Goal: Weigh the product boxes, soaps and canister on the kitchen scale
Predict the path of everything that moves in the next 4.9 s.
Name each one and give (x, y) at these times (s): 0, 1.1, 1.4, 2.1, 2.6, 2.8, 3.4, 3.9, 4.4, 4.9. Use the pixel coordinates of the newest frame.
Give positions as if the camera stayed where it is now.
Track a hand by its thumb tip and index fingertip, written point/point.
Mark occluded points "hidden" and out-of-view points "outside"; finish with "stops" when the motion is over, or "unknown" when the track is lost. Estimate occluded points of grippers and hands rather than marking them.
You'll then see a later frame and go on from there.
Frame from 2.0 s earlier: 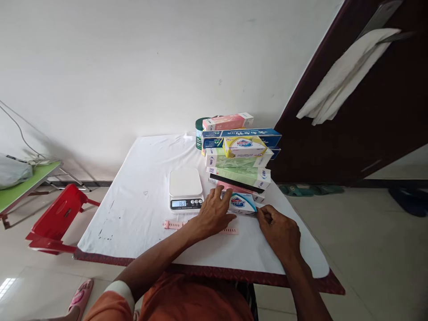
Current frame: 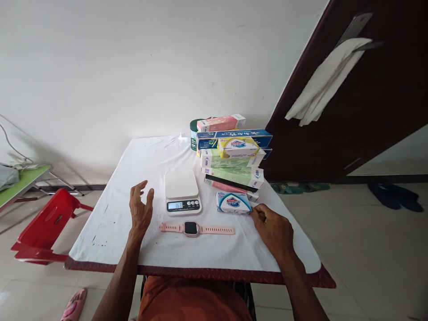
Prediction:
blue toothpaste box: (234, 135) (234, 135) (234, 135) (234, 135) (234, 135) (234, 135) (234, 135) (236, 136) (190, 135) (175, 187)
left hand: (151, 189)/(148, 182) (154, 192)/(151, 184) (155, 193)/(151, 185) (155, 193)/(152, 185) (157, 193)/(153, 185) (157, 193)/(154, 185) (172, 171)/(165, 157) (210, 147)/(209, 137) (168, 155)/(164, 143) (156, 194)/(156, 185)
right hand: (252, 210)/(255, 217) (250, 211)/(254, 218) (250, 211)/(254, 218) (250, 211)/(254, 218) (250, 211)/(254, 219) (250, 211)/(254, 218) (251, 211)/(254, 218) (252, 209)/(254, 217) (258, 199)/(262, 209) (214, 205)/(218, 214)

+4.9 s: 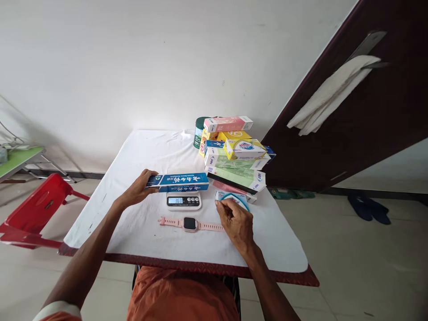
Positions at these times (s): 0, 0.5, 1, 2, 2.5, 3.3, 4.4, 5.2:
blue toothpaste box: (178, 182) (179, 180) (178, 180) (178, 180) (178, 180) (181, 181) (141, 150) (141, 150)
yellow and white soap box: (245, 149) (245, 149) (245, 149) (245, 149) (245, 149) (245, 149) (245, 149) (219, 152)
left hand: (158, 187)/(159, 178) (158, 183)/(153, 164) (154, 172)/(149, 163) (154, 177)/(150, 168) (156, 179)/(152, 168) (168, 186)/(169, 171) (180, 147)/(175, 131) (219, 161)/(213, 143)

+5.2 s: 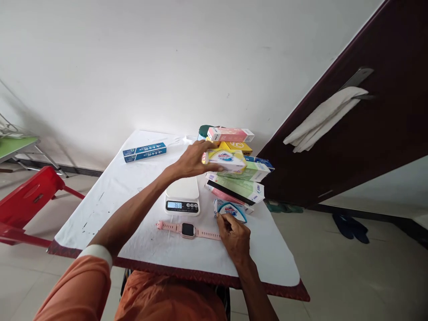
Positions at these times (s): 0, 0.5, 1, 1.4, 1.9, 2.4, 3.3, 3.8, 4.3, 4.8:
yellow and white soap box: (225, 160) (182, 185) (181, 185) (181, 185) (181, 183) (181, 184) (146, 153) stops
light green toothpaste box: (243, 170) (243, 170) (243, 170) (243, 170) (243, 170) (243, 170) (243, 170) (252, 169) (200, 170) (188, 179)
left hand: (224, 170)/(218, 151) (181, 191)/(180, 177) (172, 177)/(169, 166) (179, 186)/(176, 171) (183, 191)/(181, 172) (181, 190)/(180, 177) (181, 155)/(178, 143) (233, 173)/(232, 160) (181, 174)/(178, 163) (176, 185)/(174, 172)

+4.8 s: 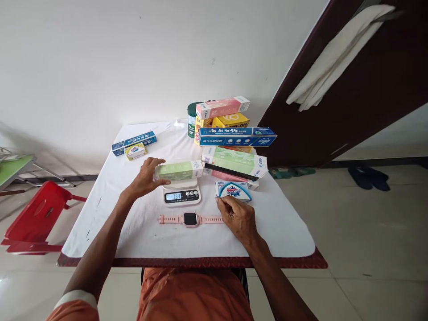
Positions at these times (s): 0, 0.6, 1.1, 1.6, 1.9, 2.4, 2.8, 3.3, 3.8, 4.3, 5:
light green toothpaste box: (178, 170) (179, 172) (143, 130) (139, 132) (135, 133) (135, 133) (135, 133) (135, 133) (135, 133) (135, 133) hidden
blue toothpaste box: (237, 137) (237, 137) (237, 137) (237, 137) (237, 137) (240, 136) (217, 132) (177, 175) (174, 173) (180, 174) (137, 135)
left hand: (169, 178)/(165, 166) (172, 175)/(165, 161) (138, 141)/(137, 135) (133, 138)/(132, 134) (153, 127)/(147, 118) (226, 144)/(219, 130) (196, 146)/(189, 132) (163, 183)/(159, 170) (156, 169)/(149, 155) (173, 178)/(168, 158) (140, 143)/(137, 134)
right hand: (219, 199)/(223, 210) (219, 200)/(223, 208) (220, 198)/(223, 204) (225, 192)/(226, 197) (225, 194)/(226, 201) (225, 198)/(226, 209) (224, 199)/(226, 209) (223, 198)/(226, 207) (217, 202)/(223, 212) (217, 180)/(223, 191) (220, 182)/(225, 193)

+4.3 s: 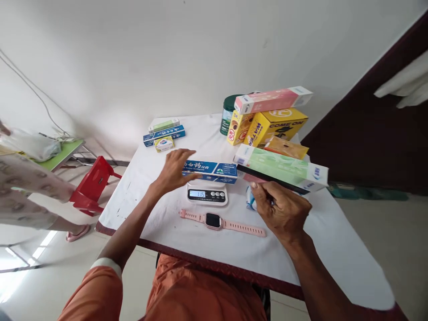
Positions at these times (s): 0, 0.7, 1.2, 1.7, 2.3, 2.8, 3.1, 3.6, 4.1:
blue toothpaste box: (207, 170) (167, 127) (165, 124) (163, 128) stops
light green toothpaste box: (280, 167) (280, 167) (280, 167) (282, 166) (214, 162) (205, 171) (205, 171) (208, 172) (169, 134)
left hand: (199, 173)/(196, 153) (169, 134)/(167, 126) (176, 129)/(172, 117) (266, 171)/(273, 151) (203, 171)/(202, 157) (189, 164)/(184, 151) (168, 160)/(165, 154) (204, 179)/(205, 165) (167, 141)/(165, 132)
right hand: (252, 184)/(257, 197) (255, 186)/(260, 200) (257, 185)/(260, 197) (255, 188)/(258, 206) (244, 191)/(251, 208) (243, 189)/(251, 207) (242, 189)/(251, 206) stops

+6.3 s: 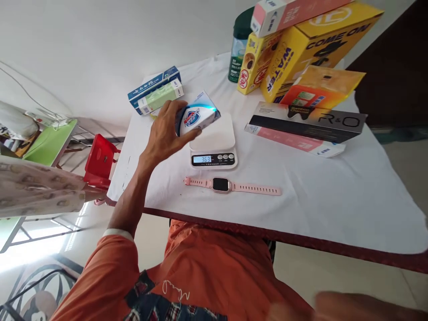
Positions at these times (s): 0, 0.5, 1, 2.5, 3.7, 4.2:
blue and white soap box: (197, 116) (163, 132) (162, 136) (209, 136) (178, 101) (182, 104)
left hand: (199, 132)/(188, 110) (165, 141)/(158, 128) (164, 142)/(158, 130) (216, 147)/(214, 123) (187, 108)/(181, 99) (309, 103)/(277, 90)

